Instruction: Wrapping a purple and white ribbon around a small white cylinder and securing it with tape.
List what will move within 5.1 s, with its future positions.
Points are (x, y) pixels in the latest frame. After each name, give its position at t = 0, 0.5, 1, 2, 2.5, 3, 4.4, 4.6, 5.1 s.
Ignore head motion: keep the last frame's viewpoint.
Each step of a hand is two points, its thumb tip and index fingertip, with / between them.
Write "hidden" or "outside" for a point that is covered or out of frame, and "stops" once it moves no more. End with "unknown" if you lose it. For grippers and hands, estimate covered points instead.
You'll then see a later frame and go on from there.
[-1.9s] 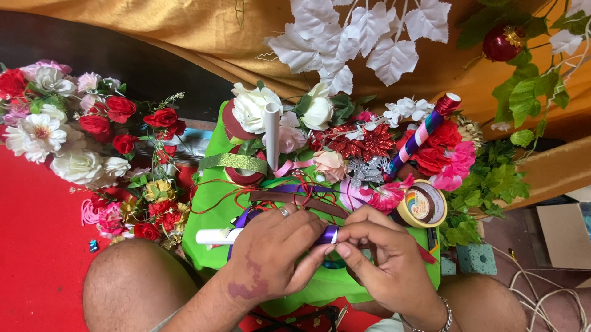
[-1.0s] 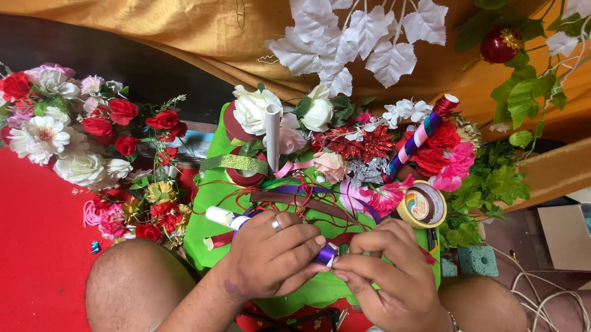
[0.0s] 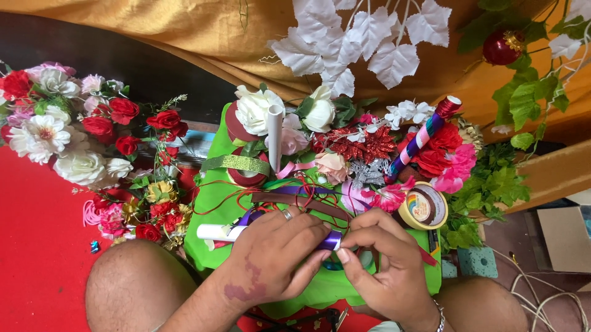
white tube wrapped in purple ribbon: (270, 236) (298, 236) (298, 243) (300, 251) (300, 245) (306, 248) (310, 262) (311, 252) (308, 260)
dark red satin ribbon: (421, 252) (375, 235) (366, 241) (369, 248) (359, 244) (355, 245) (364, 246) stops
left hand: (325, 251)/(328, 231) (319, 239)/(321, 221) (322, 244)/(324, 236) (332, 255)/(330, 242) (323, 234)/(324, 222) (321, 233)/(329, 223) (328, 240)/(332, 225) (327, 238)/(333, 226) (323, 237)/(328, 219)
right hand: (343, 259)/(342, 250) (326, 256)/(340, 251) (339, 258)/(352, 238) (346, 253)/(347, 244) (338, 254)/(345, 248) (342, 248)/(343, 244) (341, 246)/(346, 246) (343, 247)/(347, 236) (342, 246)/(347, 243)

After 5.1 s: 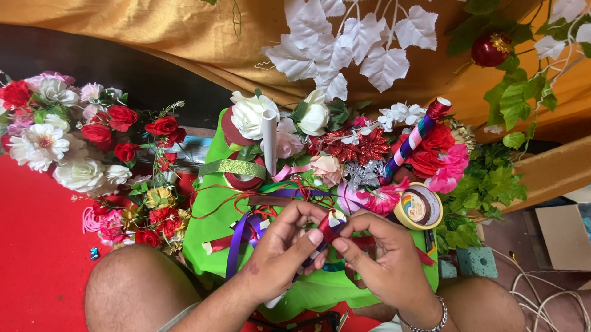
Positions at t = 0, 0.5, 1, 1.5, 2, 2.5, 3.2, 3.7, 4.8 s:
white tube wrapped in purple ribbon: (305, 260) (310, 252) (309, 252) (308, 251) (308, 256) (311, 250) (313, 248) (311, 243) (314, 240)

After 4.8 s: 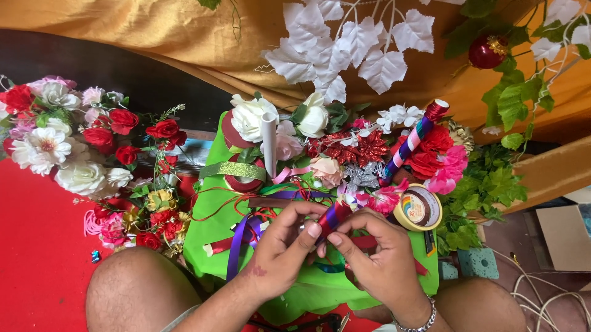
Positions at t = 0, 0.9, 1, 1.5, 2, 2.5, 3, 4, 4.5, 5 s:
white tube wrapped in purple ribbon: (312, 240) (312, 240) (313, 238) (316, 242) (313, 237) (316, 240) (316, 240) (327, 274) (312, 233) (315, 243)
dark red satin ribbon: (356, 243) (356, 246) (356, 247) (354, 246) (355, 245) (348, 245) (344, 245) (339, 285) (339, 242) (338, 239)
left hand: (317, 230)/(325, 215) (320, 231)/(325, 211) (316, 228)/(321, 204) (321, 239)/(324, 215) (317, 234)/(325, 212) (318, 237)/(324, 208) (317, 237)/(323, 213) (329, 262)/(344, 267) (320, 240)/(326, 227) (310, 230)/(319, 219)
right hand: (333, 241)/(340, 238) (335, 241)/(337, 237) (334, 241)/(333, 237) (335, 241)/(338, 240) (331, 242)/(340, 237) (334, 243)/(334, 243) (334, 251)/(339, 246) (352, 257)/(351, 251) (341, 241)/(343, 233) (331, 243)/(333, 242)

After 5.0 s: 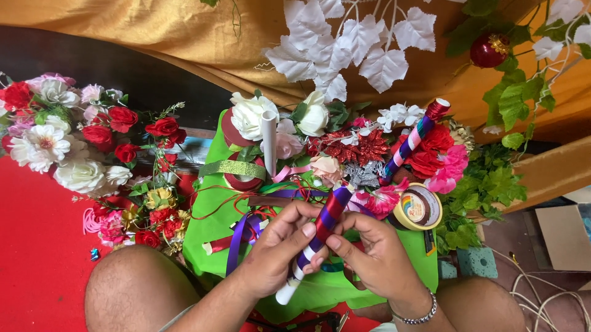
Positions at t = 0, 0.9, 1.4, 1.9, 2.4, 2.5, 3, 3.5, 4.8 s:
white tube wrapped in purple ribbon: (316, 242) (330, 216) (320, 210) (329, 223) (333, 242) (335, 233) (324, 211) (328, 217) (333, 216)
dark red satin ribbon: (338, 238) (343, 219) (334, 219) (341, 225) (341, 240) (344, 240) (333, 222) (333, 224) (343, 214)
left hand: (310, 229)/(319, 218) (324, 234)/(324, 212) (316, 227)/(322, 216) (319, 236)/(321, 222) (316, 248)/(321, 248) (320, 238)/(336, 232) (319, 229)/(318, 212) (317, 231)/(323, 223) (326, 242)/(323, 218)
right hand: (332, 242)/(333, 241) (344, 224)/(341, 215) (340, 235)/(339, 230) (340, 236)/(339, 236) (339, 255)/(331, 237) (342, 248)/(338, 224) (340, 239)/(339, 235) (338, 239)/(336, 237) (339, 236)/(338, 229)

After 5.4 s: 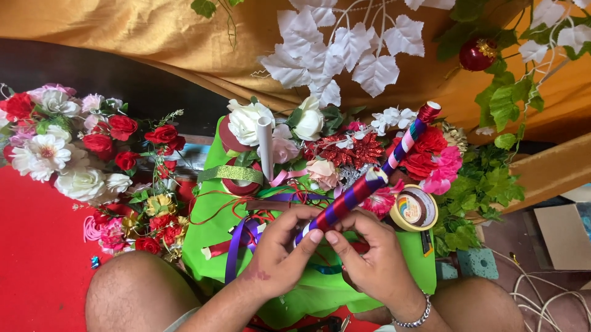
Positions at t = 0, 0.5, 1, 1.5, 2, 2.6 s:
white tube wrapped in purple ribbon: (328, 219) (334, 218) (335, 214) (335, 214) (339, 217) (336, 211)

